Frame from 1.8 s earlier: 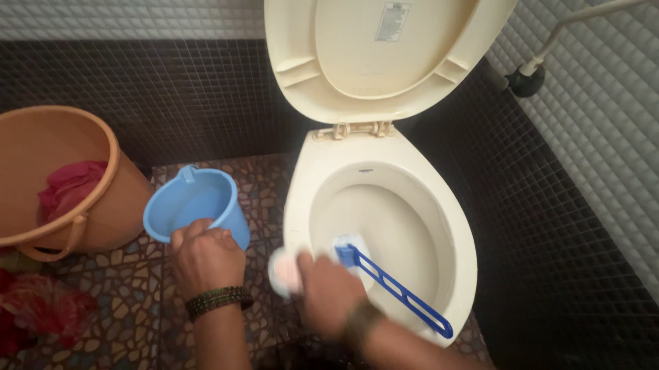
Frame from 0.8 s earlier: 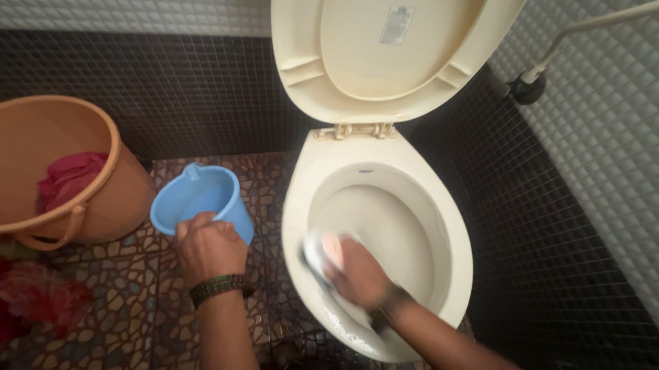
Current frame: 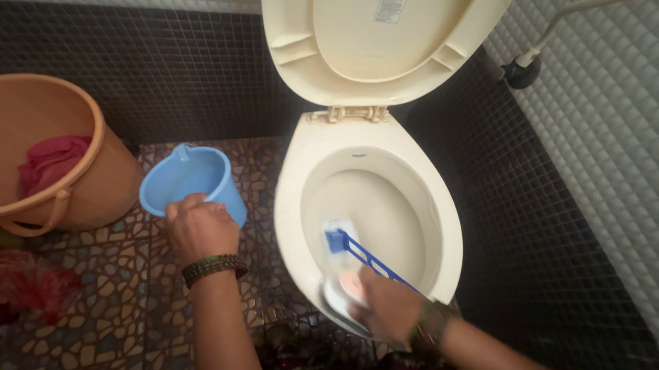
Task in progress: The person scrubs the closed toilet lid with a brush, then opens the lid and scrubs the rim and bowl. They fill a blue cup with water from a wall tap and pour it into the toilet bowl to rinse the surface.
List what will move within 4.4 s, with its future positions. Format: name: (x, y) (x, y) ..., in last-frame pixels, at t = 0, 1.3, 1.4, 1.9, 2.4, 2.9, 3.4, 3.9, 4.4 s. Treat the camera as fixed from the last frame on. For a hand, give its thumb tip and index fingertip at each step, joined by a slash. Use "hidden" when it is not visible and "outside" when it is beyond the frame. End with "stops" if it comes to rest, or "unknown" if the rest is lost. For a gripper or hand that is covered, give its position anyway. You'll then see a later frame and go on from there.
pink and white scrub brush: (347, 292) (471, 198) (463, 190) (477, 267) (370, 126) (296, 158) (338, 252) (317, 184) (290, 235)
long blue toilet brush: (373, 264) (396, 209) (396, 216) (349, 267) stops
right hand: (349, 307)/(365, 289) (466, 210)/(484, 201) (462, 198)/(481, 188) (473, 273)/(484, 263) (369, 140)/(390, 122) (300, 171)/(318, 154) (339, 258)/(338, 241) (314, 198)/(332, 184) (304, 250)/(317, 226)

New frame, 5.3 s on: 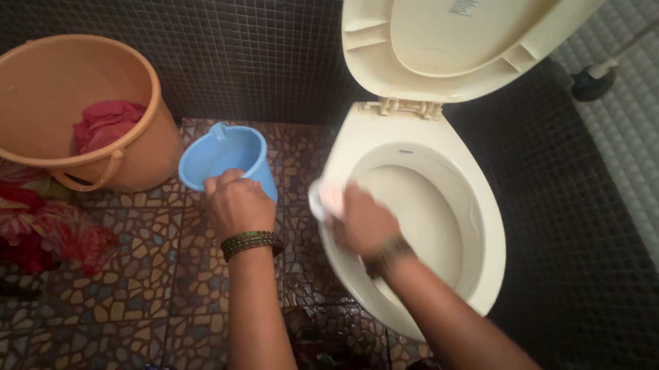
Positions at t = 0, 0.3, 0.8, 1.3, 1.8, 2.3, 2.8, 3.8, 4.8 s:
light blue plastic mug: (229, 163) (229, 163) (228, 159) (227, 160) (228, 160) (227, 158) (226, 159) (219, 160) (164, 156)
pink and white scrub brush: (327, 200) (325, 119) (458, 138) (422, 132) (459, 292) (419, 139) (467, 140) (344, 271) (258, 192)
long blue toilet brush: (409, 255) (409, 255) (409, 255) (409, 255) (409, 255) (409, 255) (409, 255) (392, 236) (416, 261)
left hand: (254, 183)/(255, 188) (255, 182)/(255, 187) (254, 179)/(256, 182) (254, 181)/(258, 185) (254, 180)/(255, 184) (254, 180)/(256, 184) (253, 178)/(254, 182) (247, 180)/(244, 185) (205, 176)/(208, 176)
right hand: (334, 216)/(353, 205) (327, 132)/(337, 100) (449, 142)/(475, 125) (418, 142)/(443, 115) (474, 290)/(464, 253) (423, 172)/(390, 171) (455, 180)/(433, 169) (359, 298)/(356, 257) (256, 199)/(273, 173)

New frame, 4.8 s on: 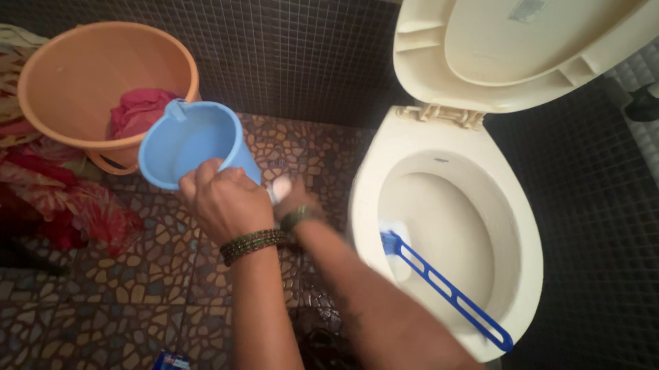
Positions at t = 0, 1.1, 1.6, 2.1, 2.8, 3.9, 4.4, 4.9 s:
light blue plastic mug: (199, 147) (293, 105) outside outside outside outside outside outside
pink and white scrub brush: (280, 190) hidden (278, 256) stops
left hand: (236, 171)/(239, 171) (317, 150)/(309, 143) outside outside outside outside outside outside
right hand: (277, 198)/(297, 173) (337, 325)/(336, 305) unknown

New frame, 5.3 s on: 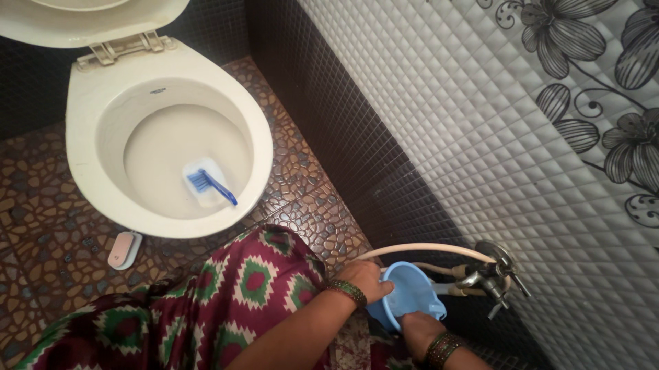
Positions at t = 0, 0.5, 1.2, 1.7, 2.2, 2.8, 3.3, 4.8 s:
chrome tap handle: (515, 280) (515, 280) (510, 273) (509, 271) (510, 271) (509, 270) (509, 270) (512, 262)
right hand: (414, 353)/(410, 339) (422, 349)/(413, 322) (503, 273)/(540, 279) (499, 273)/(533, 276) (500, 273)/(537, 288) (500, 274)/(533, 276) (499, 273)/(536, 278) (518, 251)/(510, 272)

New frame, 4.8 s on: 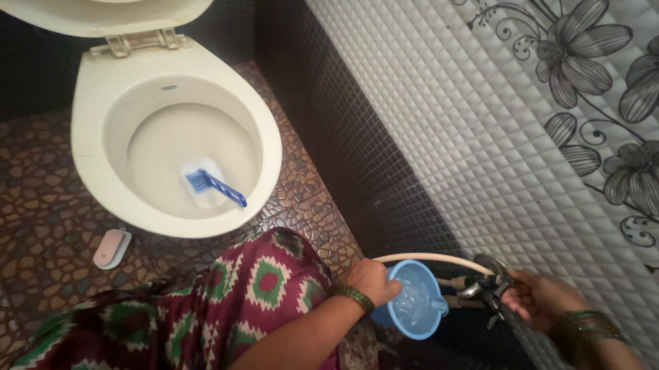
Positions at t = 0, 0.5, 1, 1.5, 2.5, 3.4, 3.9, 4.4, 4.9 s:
light blue plastic mug: (412, 300) (406, 267) (351, 186) (120, 36) (153, 126) (162, 156) outside (232, 155) (160, 155)
left hand: (396, 287)/(380, 287) (388, 238)/(365, 245) (300, 163)/(278, 190) outside (1, 145)/outside (118, 121)/(96, 108) outside (171, 153)/(163, 194) (149, 172)/(139, 179)
right hand: (510, 268)/(502, 288) (464, 264)/(469, 254) (403, 222)/(390, 217) outside (181, 91)/(191, 95) (193, 116)/(182, 120) outside (272, 129)/(268, 124) (290, 115)/(272, 124)

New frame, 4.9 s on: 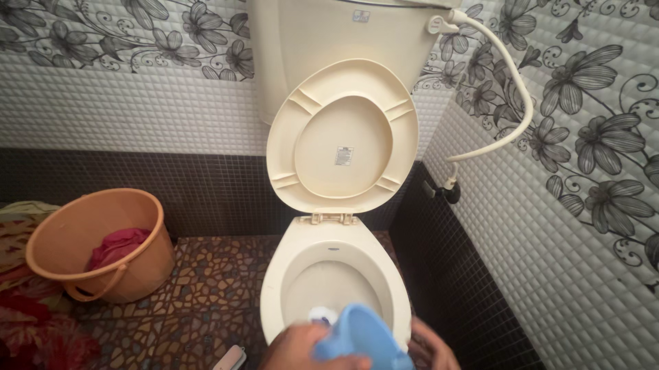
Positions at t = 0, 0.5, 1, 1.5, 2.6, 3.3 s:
light blue plastic mug: (364, 343) (326, 174) (290, 289) (307, 173) hidden (408, 204)
left hand: (359, 359)/(339, 354) (326, 159)/(312, 166) (300, 265)/(279, 265) (295, 145)/(286, 163) (295, 256)/(283, 263) (268, 278)/(260, 287)
right hand: (434, 313)/(411, 311) (404, 104)/(390, 104) (394, 270)/(381, 271) (387, 92)/(370, 90) unknown

